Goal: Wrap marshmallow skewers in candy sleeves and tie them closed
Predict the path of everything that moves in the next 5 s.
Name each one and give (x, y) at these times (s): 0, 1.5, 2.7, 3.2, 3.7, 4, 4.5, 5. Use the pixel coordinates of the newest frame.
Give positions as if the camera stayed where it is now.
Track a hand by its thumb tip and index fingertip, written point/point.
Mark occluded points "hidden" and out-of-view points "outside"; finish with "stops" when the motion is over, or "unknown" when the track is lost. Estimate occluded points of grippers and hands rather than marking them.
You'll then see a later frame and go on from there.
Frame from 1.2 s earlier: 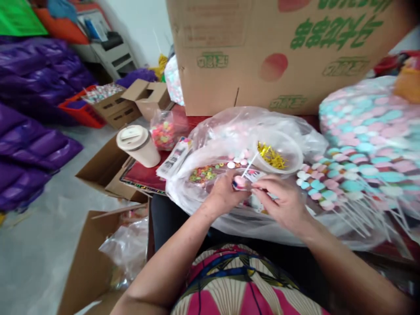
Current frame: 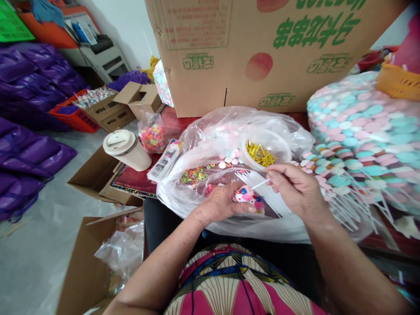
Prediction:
pastel marshmallow skewer: (241, 193) (239, 202) (238, 209) (254, 196) (220, 182) (220, 182) (233, 177) (227, 192)
clear printed candy sleeve: (240, 195) (237, 205) (236, 211) (255, 196) (219, 187) (218, 188) (231, 184) (226, 197)
gold twist tie: hidden hidden hidden hidden hidden (263, 146) (248, 158) (230, 175)
left hand: (253, 208)/(251, 190) (243, 198)/(245, 200) (245, 199)/(244, 205) (250, 213)/(251, 210) (228, 173)/(224, 179) (226, 171)/(222, 176) (238, 166)/(234, 173) (228, 182)/(230, 187)
right hand: (270, 175)/(266, 168) (252, 181)/(244, 171) (248, 201)/(236, 194) (253, 214)/(264, 229) (261, 152)/(261, 156) (270, 151)/(270, 155) (257, 164)/(257, 170) (231, 182)/(236, 189)

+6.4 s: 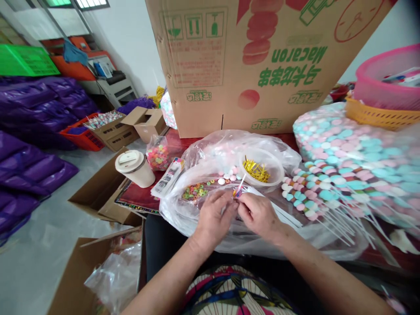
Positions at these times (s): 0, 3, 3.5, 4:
clear printed candy sleeve: hidden hidden (120, 245) (158, 221)
left hand: (240, 208)/(237, 199) (129, 243)/(126, 244) (123, 243)/(125, 244) (159, 227)/(162, 219)

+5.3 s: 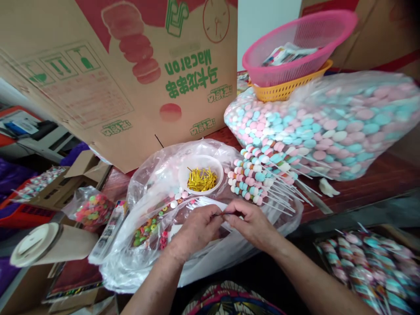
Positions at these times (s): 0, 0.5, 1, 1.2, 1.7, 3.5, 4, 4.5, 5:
clear printed candy sleeve: (220, 215) (217, 220) (201, 212) (188, 216) (185, 217) hidden hidden hidden (194, 233)
pastel marshmallow skewer: hidden hidden hidden hidden (235, 190) (212, 231) (216, 235) (200, 230) (194, 232)
left hand: (222, 218)/(222, 226) (217, 224)/(218, 232) (197, 217)/(202, 224) (181, 225)/(190, 222) (178, 226)/(189, 227) unknown
right hand: (226, 217)/(226, 218) (219, 219)/(223, 224) (278, 162)/(283, 176) (292, 162)/(299, 170) (266, 198)/(255, 192) (239, 213)/(227, 215) (231, 231)/(221, 235) (219, 226)/(203, 226) (221, 221)/(227, 229)

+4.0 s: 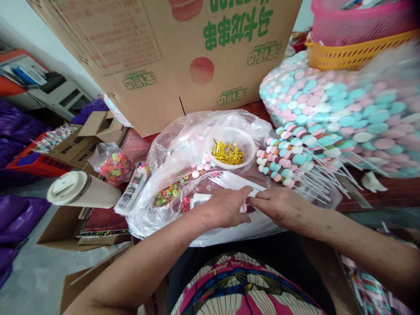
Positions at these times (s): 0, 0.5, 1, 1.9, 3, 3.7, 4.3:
clear printed candy sleeve: hidden hidden (223, 201) (225, 202) (211, 201) (211, 191) (223, 225)
pastel marshmallow skewer: (244, 207) (232, 198) (224, 200) (227, 201) (213, 197) (212, 187) (223, 220)
right hand: (263, 204)/(250, 207) (256, 197)/(236, 195) (261, 192)/(264, 201) (271, 199)/(278, 209) (237, 179)/(228, 172) (222, 182)/(223, 176) (221, 187)/(227, 195)

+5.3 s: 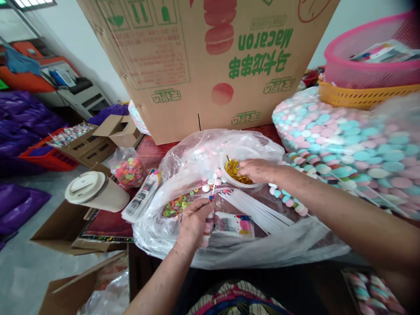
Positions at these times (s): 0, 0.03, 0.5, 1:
clear printed candy sleeve: (208, 223) (208, 224) (212, 226) (222, 218)
pastel marshmallow skewer: (209, 219) (209, 220) (214, 220) (223, 214)
gold twist tie: hidden hidden (246, 157) (222, 199)
left hand: (214, 202)/(214, 207) (214, 202)/(213, 207) (221, 200)/(219, 206) (223, 207)/(224, 213)

